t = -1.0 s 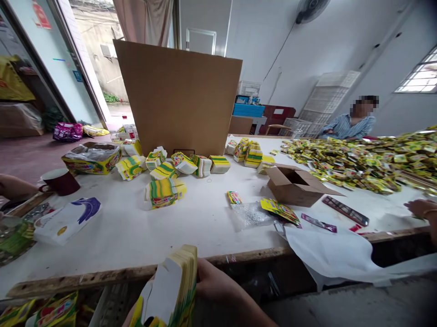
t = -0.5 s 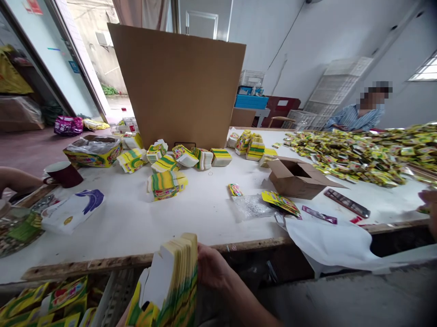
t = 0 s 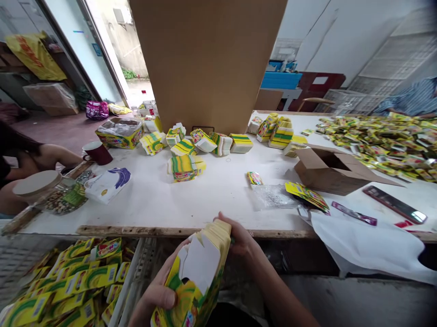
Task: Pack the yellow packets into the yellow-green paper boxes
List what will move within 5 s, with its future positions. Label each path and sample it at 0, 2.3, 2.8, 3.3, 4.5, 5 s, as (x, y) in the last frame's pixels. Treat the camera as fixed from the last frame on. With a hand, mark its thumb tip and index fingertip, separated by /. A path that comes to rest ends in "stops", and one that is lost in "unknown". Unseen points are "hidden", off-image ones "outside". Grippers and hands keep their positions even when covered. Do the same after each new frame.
stack of flat yellow-green paper boxes: (196, 277) (160, 223) (168, 211) (182, 198) (171, 195) (171, 195)
yellow-green paper box: hidden hidden hidden hidden (170, 194) (155, 244)
left hand: (173, 301)/(197, 235) (144, 218)/(152, 206) (159, 202)/(168, 199) (185, 193)/(194, 189) (158, 218)/(142, 205) (139, 242)/(161, 224)
right hand: (219, 213)/(225, 229) (212, 267)/(217, 274) (261, 256)/(255, 252) (244, 264)/(238, 254) (181, 203)/(184, 190) (168, 254)/(177, 242)

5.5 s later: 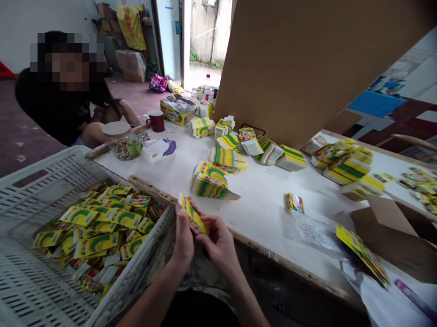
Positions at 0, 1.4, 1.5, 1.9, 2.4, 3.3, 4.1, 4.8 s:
yellow-green paper box: (193, 216) (220, 236) (219, 235) (214, 229) (210, 227) hidden hidden hidden
yellow-green paper box: hidden hidden hidden hidden hidden (216, 173) (201, 217) (206, 222)
left hand: (179, 209)/(193, 199) (219, 244)/(222, 219) (220, 244)/(222, 220) (215, 241)/(216, 215) (210, 237)/(206, 213) (119, 208)/(147, 201) unknown
right hand: (197, 236)/(203, 222) (225, 225)/(218, 208) (228, 224)/(221, 206) (221, 234)/(215, 214) (216, 240)/(209, 228) (226, 181)/(228, 180) (203, 232)/(208, 225) (222, 228)/(219, 229)

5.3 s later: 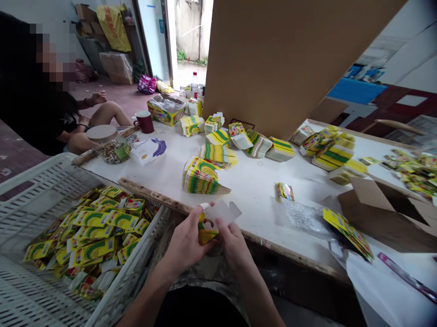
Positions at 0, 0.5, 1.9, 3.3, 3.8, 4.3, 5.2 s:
yellow-green paper box: hidden hidden (206, 166) (178, 217) (191, 214) (205, 211) (205, 224)
left hand: (215, 238)/(205, 208) (205, 236)/(203, 206) (157, 204)/(175, 200) (173, 214)/(192, 210) unknown
right hand: (219, 216)/(215, 204) (214, 227)/(211, 204) (212, 174)/(215, 174) (189, 237)/(195, 224) unknown

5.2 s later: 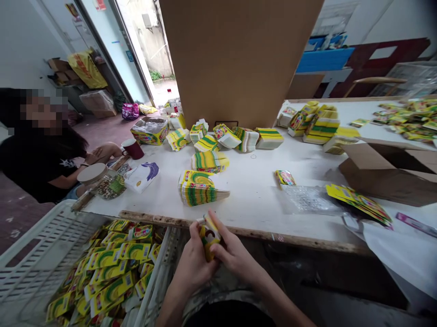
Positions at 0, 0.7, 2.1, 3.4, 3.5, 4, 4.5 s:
yellow-green paper box: hidden hidden (186, 228) (207, 234) (206, 229) (205, 227) (121, 263)
left hand: (215, 253)/(207, 223) (210, 244)/(202, 220) (180, 228)/(184, 220) (211, 240)/(197, 214) (207, 238)/(197, 219) (209, 240)/(199, 217) (137, 234)/(159, 223)
right hand: (210, 240)/(204, 215) (215, 241)/(209, 223) (190, 245)/(194, 229) (215, 233)/(202, 215) (216, 231)/(206, 211) (213, 237)/(209, 209) (210, 187)/(209, 177)

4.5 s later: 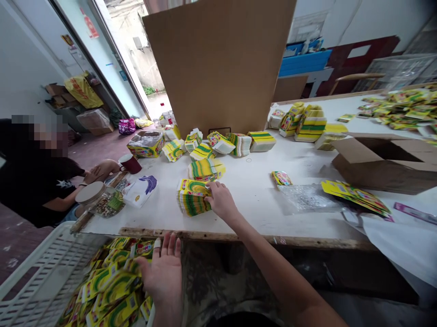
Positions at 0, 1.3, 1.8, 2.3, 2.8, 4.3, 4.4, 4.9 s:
yellow-green paper box: (195, 187) (185, 240) (201, 246) (210, 249) (206, 239) (201, 244) (169, 242) hidden
left hand: (136, 252)/(159, 237) (164, 239)/(176, 229) (211, 261)/(198, 229) (215, 254)/(208, 233) (211, 251)/(198, 233) (207, 251)/(195, 235) (182, 245)/(170, 235) (156, 242)/(176, 231)
right hand: (207, 196)/(205, 185) (191, 249)/(191, 249) (208, 256)/(199, 246) (211, 242)/(201, 221) (218, 242)/(208, 224) (199, 233)/(197, 216) (199, 217)/(199, 199) (204, 196)/(203, 182)

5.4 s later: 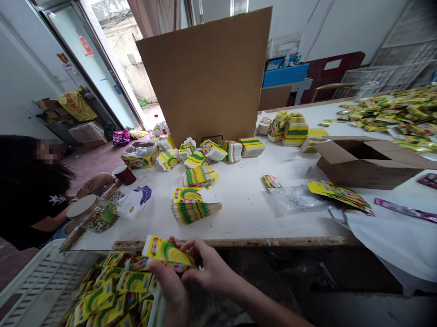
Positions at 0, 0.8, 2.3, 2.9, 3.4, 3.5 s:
yellow-green paper box: (168, 253) (194, 249) (189, 243) hidden hidden hidden
yellow-green paper box: hidden hidden hidden (187, 196) (173, 250) (178, 247)
left hand: (149, 263)/(183, 236) (204, 262)/(191, 236) (192, 250)/(179, 236) (158, 248)/(172, 236) unknown
right hand: (180, 283)/(185, 254) (200, 257)/(193, 236) (201, 246)/(198, 218) (199, 209)/(200, 202) (180, 280)/(190, 253) (184, 269)/(193, 250)

